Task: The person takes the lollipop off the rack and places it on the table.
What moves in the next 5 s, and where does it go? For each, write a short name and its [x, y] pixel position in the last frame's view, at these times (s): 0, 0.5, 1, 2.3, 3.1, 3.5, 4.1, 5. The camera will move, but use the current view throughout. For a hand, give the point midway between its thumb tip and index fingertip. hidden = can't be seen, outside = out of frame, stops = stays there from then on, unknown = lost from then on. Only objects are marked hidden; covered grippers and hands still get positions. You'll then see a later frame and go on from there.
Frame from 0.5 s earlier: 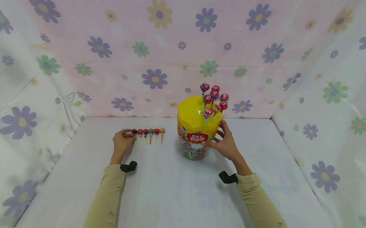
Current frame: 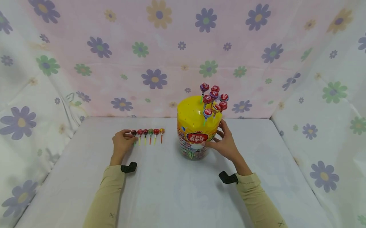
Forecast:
blue lollipop with green stick: [208, 113] [208, 113] [208, 113] [207, 109] [175, 113] [151, 120] [131, 134] [129, 134]
left hand: [130, 133] [142, 121] [176, 119] [202, 112] [171, 115] [148, 121] [127, 135] [124, 135]

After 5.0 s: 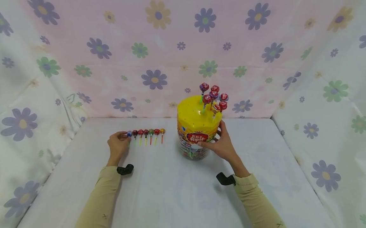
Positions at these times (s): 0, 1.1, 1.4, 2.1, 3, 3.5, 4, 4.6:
purple lollipop with green stick: [204, 88] [204, 88] [204, 88] [204, 88] [200, 81] [165, 85] [155, 119] [158, 138]
left hand: [124, 135] [142, 122] [162, 110] [192, 95] [195, 84] [162, 88] [152, 121] [154, 138]

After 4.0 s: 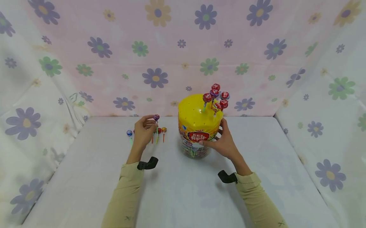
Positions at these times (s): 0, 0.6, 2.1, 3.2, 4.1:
purple lollipop with green stick: [156, 118] [160, 136] hidden [161, 138] [161, 138]
red lollipop with green stick: [207, 98] [207, 98] [207, 98] [202, 94] [160, 124]
left hand: [153, 120] [155, 137] [182, 111] [198, 97] [157, 125]

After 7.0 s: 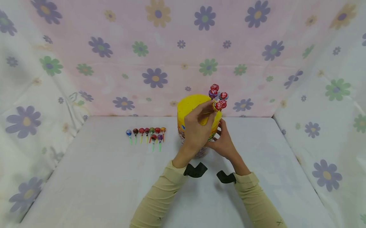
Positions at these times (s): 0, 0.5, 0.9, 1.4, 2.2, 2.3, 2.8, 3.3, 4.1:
orange lollipop with yellow stick: [217, 106] [186, 107] [152, 118] [147, 135] stops
left hand: [211, 108] [181, 108] [150, 120] [143, 136] [143, 137] [144, 135] [164, 116] [190, 107] [208, 98]

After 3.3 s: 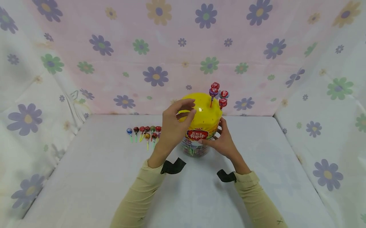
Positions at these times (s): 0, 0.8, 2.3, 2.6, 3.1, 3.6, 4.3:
purple lollipop with red stick: [213, 92] [215, 93] [149, 120] [141, 134] stops
left hand: [191, 106] [209, 96] [145, 122] [136, 135] [136, 138] [138, 139] [139, 134]

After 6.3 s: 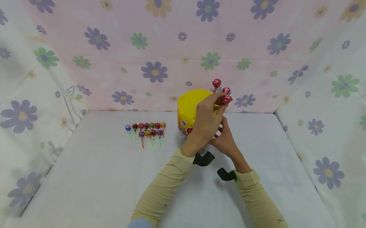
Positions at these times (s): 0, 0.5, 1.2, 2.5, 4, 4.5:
red lollipop with yellow stick: [227, 99] [226, 96] [184, 103] [135, 133] hidden [135, 136]
left hand: [224, 100] [223, 98] [180, 105] [130, 134] [151, 119] [176, 100]

